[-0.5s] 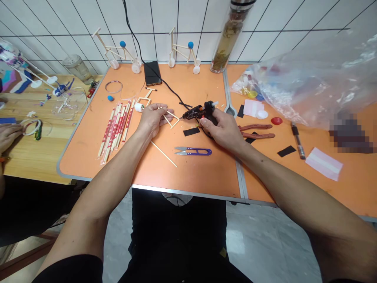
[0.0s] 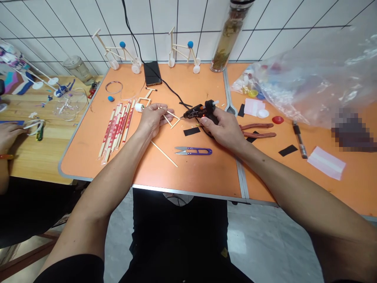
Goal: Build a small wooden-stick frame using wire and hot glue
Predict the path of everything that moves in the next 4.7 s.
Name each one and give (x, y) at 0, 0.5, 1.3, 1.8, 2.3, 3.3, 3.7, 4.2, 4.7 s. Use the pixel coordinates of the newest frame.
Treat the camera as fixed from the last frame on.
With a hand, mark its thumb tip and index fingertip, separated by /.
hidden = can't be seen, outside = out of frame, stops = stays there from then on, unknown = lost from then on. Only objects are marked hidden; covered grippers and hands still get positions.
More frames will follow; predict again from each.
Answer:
black hot glue gun: (203, 111) (225, 92) stops
triangular wooden-stick frame: (171, 119) (171, 118) (171, 118) (171, 118) (172, 118) (189, 112) (191, 114) (191, 112) (193, 110)
left hand: (167, 108)/(166, 107) (168, 109)/(167, 107) (168, 109)/(166, 106) (168, 107)/(166, 106) (166, 108)/(164, 105) (183, 93)/(175, 95) (187, 95)/(178, 97) (184, 94)/(176, 96) (191, 103)/(183, 99)
right hand: (198, 117)/(199, 114) (223, 91)/(223, 100) (223, 92)/(227, 90) (225, 104)/(229, 92) (224, 108)/(227, 91) (190, 116)/(190, 118) (191, 116)/(191, 118) (186, 118)/(188, 125) (192, 113)/(190, 124)

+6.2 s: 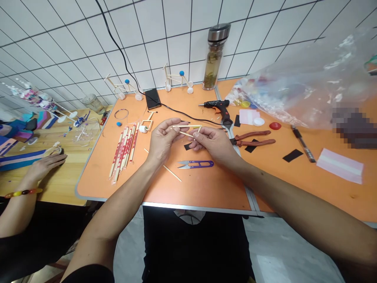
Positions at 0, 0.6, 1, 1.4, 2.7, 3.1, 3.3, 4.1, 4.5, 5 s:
triangular wooden-stick frame: (188, 130) (189, 130) (189, 130) (188, 129) (187, 128) (186, 128) (184, 128) (181, 126) (179, 127) (186, 128)
left hand: (183, 125)/(180, 121) (183, 123)/(179, 122) (183, 124)/(179, 122) (181, 123)/(177, 122) (178, 122)/(175, 122) (177, 122)/(173, 121) (174, 121)/(172, 120) (170, 121)/(169, 119) (171, 121)/(168, 120) (175, 124)/(174, 122)
right hand: (188, 131)/(190, 139) (188, 131)/(191, 139) (188, 131)/(190, 139) (189, 131)/(189, 134) (191, 133)/(188, 128) (193, 130)/(194, 127) (196, 129)/(198, 127) (192, 144)/(198, 150) (189, 148)/(196, 154) (188, 134)/(193, 130)

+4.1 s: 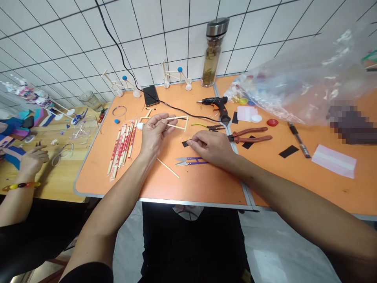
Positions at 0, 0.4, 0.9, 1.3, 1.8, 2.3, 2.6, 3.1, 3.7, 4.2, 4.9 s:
triangular wooden-stick frame: (178, 123) (177, 123) (183, 125) (187, 127) (191, 124) (191, 125) (191, 125) (191, 124) (191, 124) (187, 122) (179, 119)
left hand: (168, 117)/(166, 116) (168, 118)/(166, 117) (173, 121)/(171, 119) (177, 123)/(176, 121) (176, 122)/(180, 124) (182, 129)/(180, 126) (181, 126)/(179, 125) (180, 127)/(178, 123) (181, 125)/(177, 123) (178, 123)/(173, 121) (168, 121)/(166, 118)
right hand: (189, 141)/(195, 146) (187, 144)/(194, 151) (185, 131)/(191, 127) (185, 134)/(189, 131) (190, 131)/(195, 128) (191, 131)/(197, 130) (191, 133)/(196, 130) (191, 134)/(196, 130) (191, 134)/(195, 130) (190, 129)/(195, 126) (214, 119)/(210, 117)

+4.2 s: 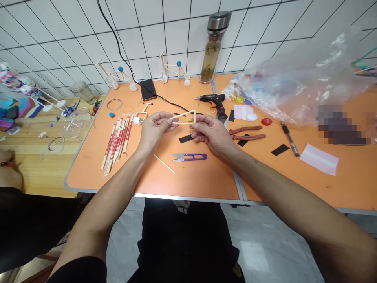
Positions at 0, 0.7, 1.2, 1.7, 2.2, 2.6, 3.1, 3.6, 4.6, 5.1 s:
triangular wooden-stick frame: (186, 118) (177, 114) (173, 113) (172, 111) (172, 111) (173, 114) (174, 112) (181, 116) (188, 126) (190, 125)
left hand: (176, 119)/(171, 117) (166, 116)/(163, 113) (163, 115)/(160, 113) (161, 115)/(158, 112) (160, 115)/(158, 113) (162, 116)/(159, 114) (161, 117)/(160, 114) (167, 120)/(166, 118) (174, 116)/(177, 124) (181, 118)/(180, 124)
right hand: (188, 126)/(193, 122) (212, 116)/(208, 114) (213, 115)/(208, 115) (210, 117)/(205, 118) (209, 119)/(204, 120) (209, 119)/(204, 120) (208, 120)/(202, 120) (206, 120)/(198, 116) (195, 126)/(198, 128) (192, 125)/(201, 128)

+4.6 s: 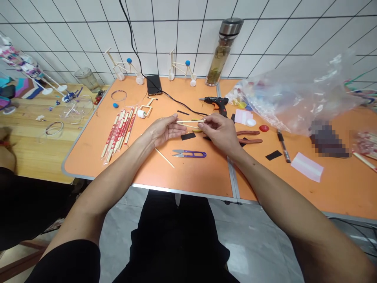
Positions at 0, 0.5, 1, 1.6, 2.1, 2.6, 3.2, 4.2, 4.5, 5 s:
triangular wooden-stick frame: (191, 123) (194, 123) (193, 124) (193, 124) (194, 123) (194, 123) (193, 123) (184, 115) (181, 113) (178, 111)
left hand: (178, 113)/(180, 121) (185, 115)/(184, 121) (185, 117)/(182, 119) (183, 118)/(183, 118) (184, 117)/(183, 117) (185, 117)/(183, 119) (182, 116)/(182, 120) (170, 110)/(172, 113) (168, 108)/(169, 111) (165, 108)/(166, 110)
right hand: (198, 125)/(200, 126) (195, 122)/(203, 127) (194, 124)/(203, 127) (196, 121)/(201, 124) (199, 118)/(203, 123) (198, 119)/(202, 123) (197, 120)/(201, 124) (199, 118)/(203, 123) (197, 128)/(197, 132) (193, 132)/(191, 136)

